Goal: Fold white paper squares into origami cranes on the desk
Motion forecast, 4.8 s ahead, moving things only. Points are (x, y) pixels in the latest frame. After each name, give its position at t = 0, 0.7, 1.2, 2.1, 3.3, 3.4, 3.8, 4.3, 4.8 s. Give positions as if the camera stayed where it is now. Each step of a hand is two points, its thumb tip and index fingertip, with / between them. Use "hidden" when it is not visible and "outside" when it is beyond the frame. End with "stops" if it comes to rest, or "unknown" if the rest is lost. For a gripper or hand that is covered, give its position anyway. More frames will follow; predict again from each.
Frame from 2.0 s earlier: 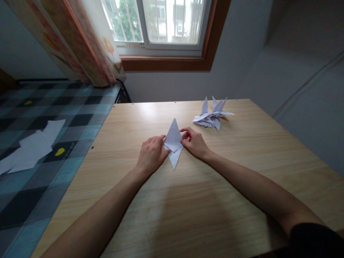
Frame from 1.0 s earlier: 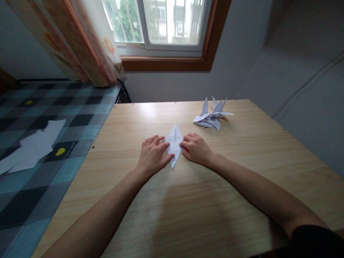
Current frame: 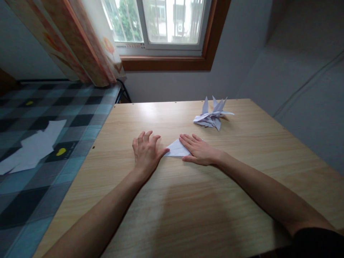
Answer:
left hand: (167, 148)/(160, 138) (173, 153)/(175, 153) (171, 151)/(174, 148) (175, 155)/(176, 151) (175, 156)/(178, 148) (175, 156)/(177, 149) (174, 156)/(176, 151) (174, 156)/(175, 149) (172, 155)/(176, 148)
right hand: (181, 160)/(178, 140) (175, 156)/(177, 147) (179, 148)/(182, 149) (184, 152)/(186, 155) (181, 146)/(176, 147) (180, 147)/(176, 148) (186, 151)/(185, 151) (184, 153)/(184, 154) (180, 148)/(176, 145)

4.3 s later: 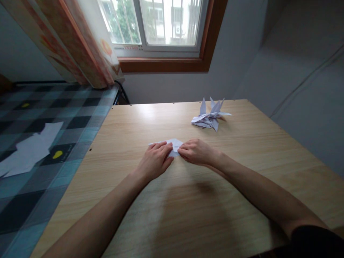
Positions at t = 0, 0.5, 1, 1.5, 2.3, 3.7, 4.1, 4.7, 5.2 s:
left hand: (172, 157)/(173, 150) (169, 156)/(174, 149) (168, 153)/(171, 140) (172, 156)/(176, 152) (173, 158)/(172, 156) (171, 157)/(173, 155) (172, 157)/(175, 152) (173, 156)/(172, 152) (171, 154)/(169, 145)
right hand: (182, 154)/(182, 155) (178, 149)/(174, 146) (184, 139)/(184, 146) (178, 144)/(179, 142) (180, 161)/(182, 154) (181, 145)/(177, 144) (179, 144)/(174, 146) (178, 152)/(181, 154) (176, 148)/(172, 139)

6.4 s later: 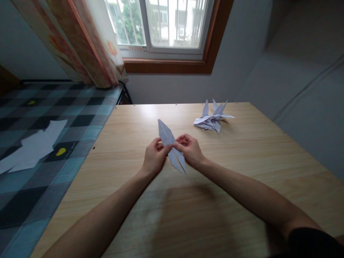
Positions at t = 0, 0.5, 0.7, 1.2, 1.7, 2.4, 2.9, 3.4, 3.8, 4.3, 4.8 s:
white origami paper crane: (171, 145) (172, 144) (172, 144) (169, 140) (165, 139) (161, 140) (168, 146) (172, 148) stops
left hand: (173, 145)/(168, 142) (172, 147)/(162, 142) (173, 148)/(166, 144) (172, 146)/(170, 149) unknown
right hand: (172, 144)/(177, 143) (174, 142)/(179, 142) (174, 142)/(178, 142) (175, 146)/(174, 147) (172, 151)/(169, 150) (173, 151)/(166, 148) (174, 144)/(175, 142) (174, 143)/(177, 142) (177, 146)/(174, 143) (180, 149)/(175, 143) (177, 147)/(175, 144)

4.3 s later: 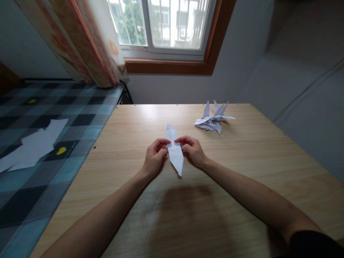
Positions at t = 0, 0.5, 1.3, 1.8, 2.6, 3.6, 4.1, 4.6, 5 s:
white origami paper crane: (174, 150) (175, 150) (176, 152) (178, 149) (170, 151) (172, 142) stops
left hand: (168, 152)/(169, 145) (172, 148)/(169, 146) (173, 149)/(167, 149) (175, 150)/(174, 149) (171, 146)/(164, 138) (174, 148)/(172, 148) (178, 151)/(177, 150) (176, 150)/(173, 146) (172, 148)/(164, 144)
right hand: (181, 149)/(176, 144) (178, 148)/(176, 144) (176, 150)/(176, 137) (179, 145)/(180, 138) (174, 154)/(170, 149) (174, 147)/(178, 148) (173, 150)/(178, 150) (172, 152)/(175, 148) (175, 148)/(180, 140)

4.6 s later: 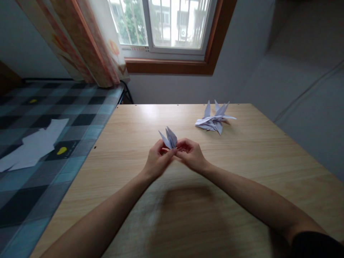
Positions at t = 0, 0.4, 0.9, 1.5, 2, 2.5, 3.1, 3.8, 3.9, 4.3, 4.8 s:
white origami paper crane: (170, 140) (172, 140) (171, 148) (173, 154) (173, 157) (174, 158) (174, 158) (172, 153) (172, 153) (172, 153) (174, 151)
left hand: (176, 150)/(174, 146) (173, 148)/(164, 144) (173, 147)/(171, 149) (174, 147)/(170, 157) (174, 149)/(172, 158) (175, 149)/(172, 158) (175, 149)/(172, 159) (176, 152)/(175, 155) (176, 152)/(174, 156) (179, 154)/(173, 157) (179, 154)/(176, 155)
right hand: (172, 153)/(176, 148) (176, 148)/(181, 140) (174, 151)/(176, 149) (178, 150)/(180, 140) (177, 151)/(181, 145) (177, 152)/(181, 143) (179, 150)/(182, 147) (179, 152)/(181, 150) (178, 151)/(181, 147) (175, 150)/(178, 142) (174, 152)/(177, 148)

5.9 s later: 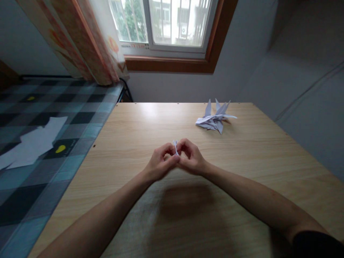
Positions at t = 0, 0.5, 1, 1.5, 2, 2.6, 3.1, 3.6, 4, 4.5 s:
white origami paper crane: (176, 149) (175, 139) (178, 136) (176, 135) (193, 122) (195, 116) (199, 118) stops
left hand: (179, 157)/(174, 158) (168, 141)/(166, 148) (160, 138)/(154, 138) (154, 138)/(148, 137) (156, 138)/(150, 137) (157, 138)/(153, 138) (156, 139)/(152, 138) (117, 129)/(116, 126) (173, 192)/(176, 153) (173, 198)/(178, 160)
right hand: (175, 161)/(179, 153) (182, 138)/(187, 140) (194, 130)/(199, 128) (194, 130)/(199, 128) (204, 125)/(206, 124) (198, 127)/(202, 119) (206, 126)/(208, 122) (234, 128)/(233, 127) (203, 192)/(189, 151) (192, 200)/(181, 162)

